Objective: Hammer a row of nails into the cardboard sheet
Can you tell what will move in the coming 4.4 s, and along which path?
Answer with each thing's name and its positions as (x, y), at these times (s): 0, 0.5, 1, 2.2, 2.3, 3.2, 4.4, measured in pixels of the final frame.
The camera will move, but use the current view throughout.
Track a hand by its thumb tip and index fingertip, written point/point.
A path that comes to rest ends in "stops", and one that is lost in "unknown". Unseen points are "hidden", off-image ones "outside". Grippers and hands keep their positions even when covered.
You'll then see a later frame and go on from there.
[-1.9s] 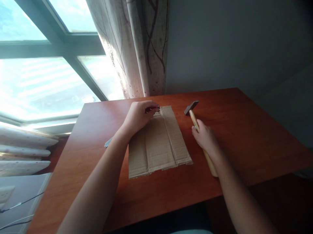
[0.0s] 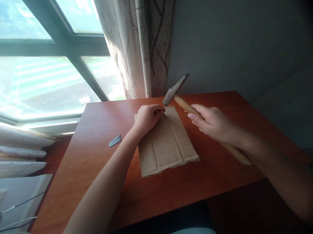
wooden-handled hammer: (197, 114) (194, 115) (193, 117) (196, 116) (195, 117) (189, 121) (195, 129)
left hand: (161, 112)/(164, 113) (161, 113)/(164, 114) (161, 113)/(164, 114) (160, 113)/(164, 113) (159, 113)/(162, 110) (162, 122)/(160, 113) (137, 114)/(144, 118)
right hand: (189, 115)/(195, 121) (187, 116)/(194, 120) (186, 117)/(192, 121) (188, 116)/(194, 121) (187, 116)/(194, 122) (184, 121)/(185, 124) (182, 125)/(190, 127)

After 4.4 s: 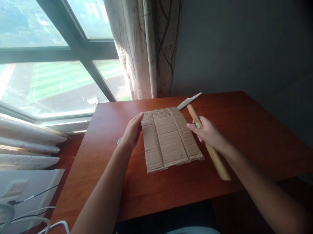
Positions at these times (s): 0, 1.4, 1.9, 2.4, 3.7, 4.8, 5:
wooden-handled hammer: (201, 129) (201, 135) (208, 124) hidden (245, 113) (242, 111) (242, 112)
small metal nail: hidden hidden hidden hidden (125, 137) (169, 113) (169, 113)
left hand: (144, 113)/(151, 117) (152, 124)/(153, 122) (152, 124)/(152, 121) (144, 115)/(153, 116) (124, 140)/(124, 142) (167, 113)/(168, 113) (167, 112)/(168, 113)
right hand: (187, 125)/(195, 126) (188, 130)/(194, 130) (200, 118)/(201, 123) unknown

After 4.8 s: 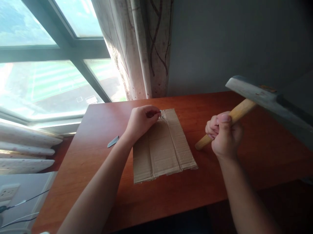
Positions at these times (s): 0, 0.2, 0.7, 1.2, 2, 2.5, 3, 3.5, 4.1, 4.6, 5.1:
wooden-handled hammer: (236, 114) (236, 114) (237, 115) (237, 115) (202, 120) (189, 111) (187, 114) (187, 115) (190, 113) (186, 115) (186, 119)
left hand: (159, 115)/(160, 115) (159, 114)/(160, 115) (158, 115)/(160, 115) (159, 116)/(160, 116) (159, 116)/(160, 116) (159, 116)/(161, 116) (159, 116)/(161, 116) (159, 117)/(161, 117) (157, 127)/(157, 117) stops
right hand: (225, 115)/(221, 129) (224, 115)/(222, 130) (225, 116)/(222, 130) (225, 116)/(221, 130) (193, 116)/(199, 123) (175, 109)/(189, 118) (177, 113)/(189, 121) (177, 114)/(189, 123) (180, 112)/(193, 121) (175, 115)/(188, 123) (175, 118)/(185, 125)

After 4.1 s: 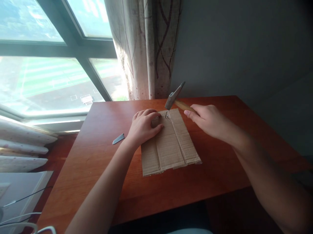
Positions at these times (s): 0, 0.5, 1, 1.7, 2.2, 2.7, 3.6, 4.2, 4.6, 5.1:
wooden-handled hammer: (195, 113) (191, 115) (190, 119) (195, 112) (211, 101) (219, 103) stops
small metal nail: hidden hidden hidden hidden hidden hidden (121, 137) (123, 132) (163, 113) (164, 115)
left hand: (162, 125)/(161, 117) (162, 125)/(161, 117) (162, 125)/(161, 117) (161, 125)/(161, 117) (161, 125)/(161, 117) (147, 113)/(146, 105) (120, 139)/(119, 142) (124, 131)/(122, 130) (162, 113)/(162, 112) (161, 114)/(162, 114)
right hand: (185, 112)/(197, 120) (181, 115)/(192, 122) (180, 117)/(189, 124) (184, 109)/(194, 118) (201, 97)/(205, 114) (210, 100)/(210, 117) (210, 101)/(210, 116) stops

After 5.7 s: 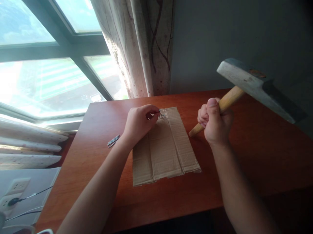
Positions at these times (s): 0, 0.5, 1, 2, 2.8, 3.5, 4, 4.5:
wooden-handled hammer: (226, 101) (226, 102) (211, 102) (190, 112) (187, 116) (185, 116) (185, 118) (198, 94)
left hand: (157, 115)/(158, 114) (157, 115)/(158, 115) (157, 116)/(159, 116) (159, 116)/(161, 115) (157, 116)/(160, 117) (155, 126)/(154, 117) stops
right hand: (217, 99)/(213, 118) (217, 100)/(213, 118) (202, 100)/(206, 115) (177, 111)/(192, 120) (175, 114)/(187, 123) (172, 115)/(184, 124) (172, 116)/(181, 124) (185, 93)/(194, 109)

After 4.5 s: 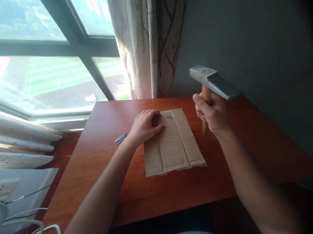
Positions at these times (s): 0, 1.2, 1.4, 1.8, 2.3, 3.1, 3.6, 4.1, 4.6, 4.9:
wooden-handled hammer: (206, 96) (219, 99) (218, 99) (216, 101) (221, 100) (221, 101) (223, 100) (223, 101) (213, 103) (196, 113)
small metal nail: hidden hidden hidden (123, 137) (151, 115) (165, 114) stops
left hand: (162, 126)/(161, 116) (128, 129)/(128, 131) (124, 139)/(123, 139) (121, 141)/(122, 141) (149, 117)/(148, 115) (163, 114)/(164, 114) stops
right hand: (195, 95)/(202, 109) (211, 96)/(208, 115) (208, 97)/(208, 114) (206, 99)/(206, 112) (211, 98)/(209, 114) (211, 99)/(210, 114) (212, 98)/(211, 114) (213, 98)/(211, 114) (202, 101)/(207, 116) (185, 114)/(198, 120)

